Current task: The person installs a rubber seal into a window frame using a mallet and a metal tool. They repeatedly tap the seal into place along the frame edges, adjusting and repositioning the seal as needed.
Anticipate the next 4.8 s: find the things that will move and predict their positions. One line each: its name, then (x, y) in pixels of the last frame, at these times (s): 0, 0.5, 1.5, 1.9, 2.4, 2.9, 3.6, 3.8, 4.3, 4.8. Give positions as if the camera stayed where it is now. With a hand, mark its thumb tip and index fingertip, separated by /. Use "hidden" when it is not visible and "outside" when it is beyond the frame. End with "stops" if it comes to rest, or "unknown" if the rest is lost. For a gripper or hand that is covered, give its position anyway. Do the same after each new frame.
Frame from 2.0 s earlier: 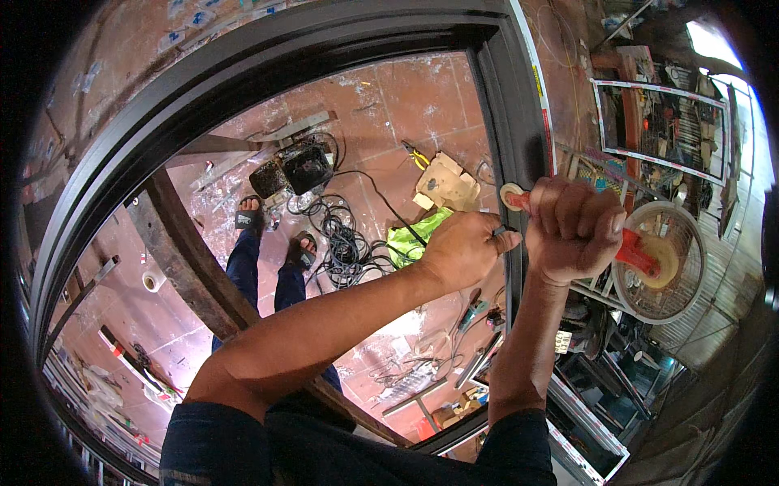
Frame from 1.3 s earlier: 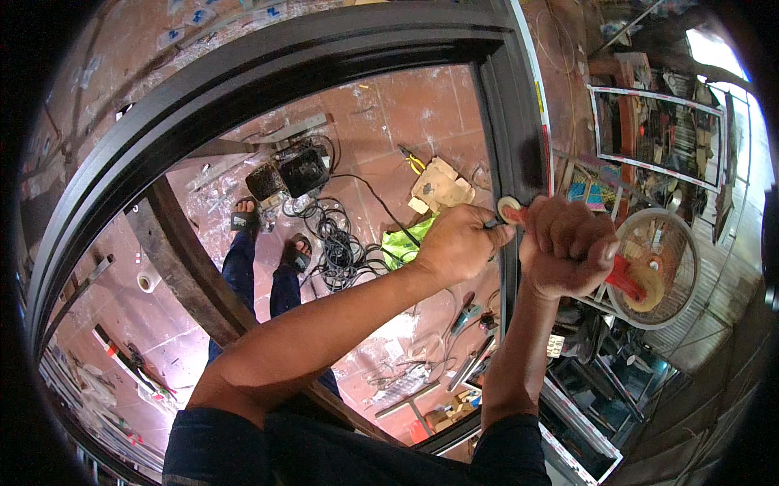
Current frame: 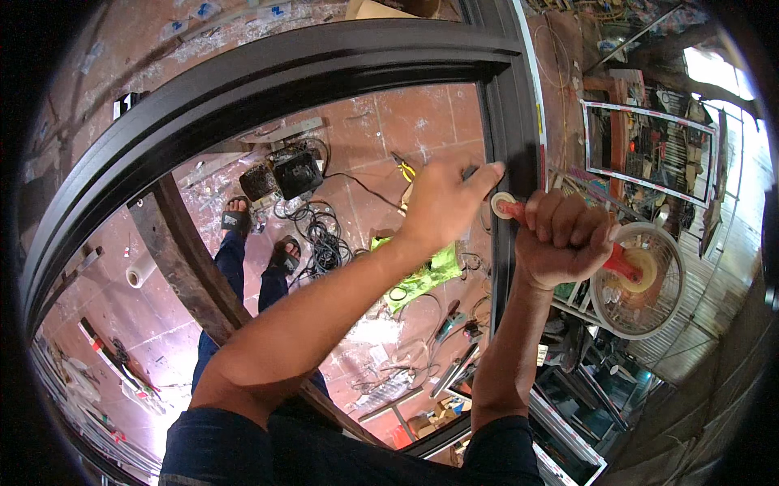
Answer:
red double-wheel seal roller: (578, 238) (572, 239) (573, 229) (569, 240) (571, 225) (569, 217) (575, 197) (571, 229) (572, 228) (577, 199)
black rubber seal strip: (484, 171) (489, 153) (488, 138) (488, 140) (489, 131) (487, 131) (486, 119) (484, 121) (483, 121) (481, 111)
left hand: (494, 171)/(478, 184) (492, 168)/(466, 174) (485, 156)/(463, 151) (489, 162)/(465, 151) (489, 152)/(465, 140) (486, 152)/(461, 140) (483, 125)/(463, 130) (481, 128)/(461, 135) (479, 129)/(462, 133) (478, 118)/(462, 123)
right hand: (620, 234)/(577, 241) (616, 237)/(570, 244) (599, 229)/(559, 235) (607, 237)/(562, 243) (611, 220)/(566, 228) (609, 208)/(564, 217) (614, 190)/(574, 206) (610, 214)/(569, 228) (623, 226)/(575, 238) (614, 185)/(571, 200)

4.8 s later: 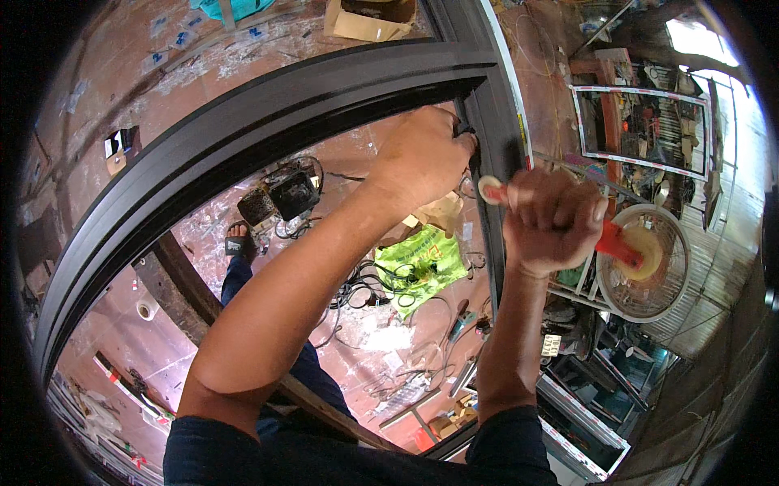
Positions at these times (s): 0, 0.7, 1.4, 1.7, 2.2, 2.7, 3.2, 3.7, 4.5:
red double-wheel seal roller: (568, 221) (565, 206) (564, 177) (566, 177) (557, 126) (547, 112) (560, 104) (565, 153) (567, 211)
black rubber seal strip: (467, 131) (460, 154) (477, 199) (477, 200) (477, 201) (478, 197) (478, 200) (470, 209) (481, 237)
left hand: (464, 140)/(450, 145) (457, 125)/(469, 155) (486, 203)/(475, 205) (489, 206)/(479, 203) (487, 203)/(482, 200) (485, 202)/(478, 201) (487, 204)/(482, 200) (489, 207)/(483, 215) (490, 230)/(481, 237)
right hand: (605, 205)/(563, 222) (601, 187)/(558, 209) (594, 152)/(557, 180) (603, 153)/(563, 178) (596, 91)/(552, 128) (578, 69)/(538, 107) (598, 65)/(557, 100) (601, 117)/(563, 155) (608, 189)/(563, 211)

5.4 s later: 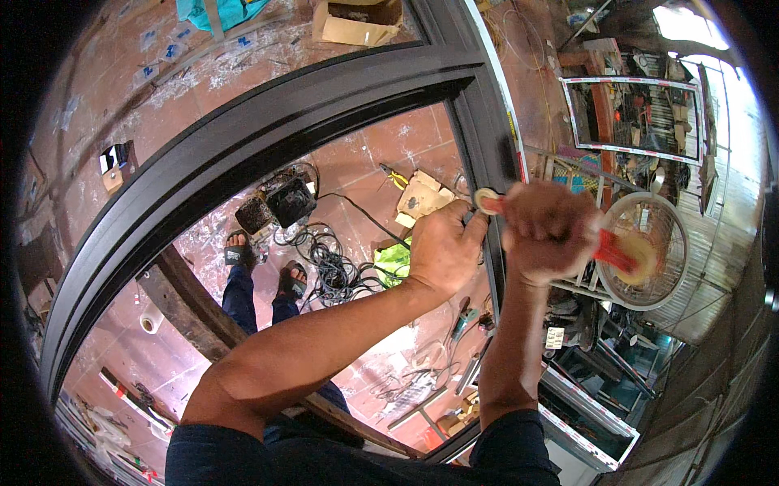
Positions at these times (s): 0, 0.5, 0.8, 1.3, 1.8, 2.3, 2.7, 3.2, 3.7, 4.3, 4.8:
red double-wheel seal roller: (562, 231) (563, 224) (561, 239) (561, 236) (552, 116) (558, 145) (562, 235) (561, 262) (563, 236) (561, 291) (554, 332)
black rubber seal strip: (470, 215) (473, 239) (472, 241) (478, 238) (483, 239) (482, 245) (476, 232) (466, 225) (469, 232) (457, 206) (455, 163)
left hand: (481, 213)/(469, 220) (486, 242)/(479, 236) (489, 240)/(483, 234) (490, 238)/(490, 230) (491, 237)/(486, 231) (490, 239)/(489, 238) (489, 239)/(484, 233) (489, 246)/(487, 235) (492, 253)/(492, 242) (471, 232)/(474, 237) (479, 197)/(466, 184)
right hand: (601, 217)/(559, 228) (593, 207)/(556, 225) (594, 223)/(558, 238) (595, 217)/(558, 236) (583, 73)/(550, 111) (589, 103)/(555, 143) (599, 214)/(562, 235) (592, 235)/(557, 252) (590, 214)/(555, 236) (588, 274)/(553, 288) (570, 322)/(545, 331)

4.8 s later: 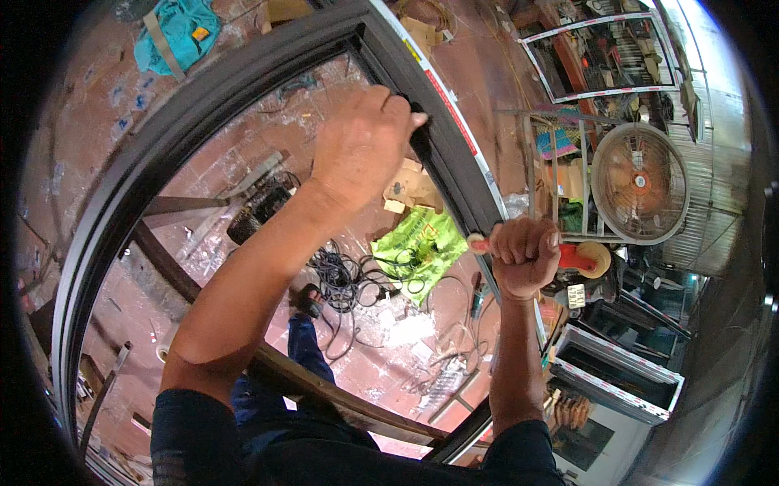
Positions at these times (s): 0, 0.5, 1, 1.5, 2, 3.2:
red double-wheel seal roller: (539, 252) (494, 385) (448, 394) (443, 428) (467, 443) (470, 445)
black rubber seal strip: (413, 128) (383, 135) stops
left hand: (411, 128)/(397, 121) (371, 97)/(370, 72) (388, 164)/(403, 136) (345, 90)/(353, 70) (448, 265)/(462, 234) (463, 295)/(479, 273)
right hand: (552, 234)/(531, 254) (510, 371)/(493, 384) (439, 378)/(440, 386) (443, 412)/(439, 420) (485, 439)/(469, 442) (496, 444)/(481, 443)

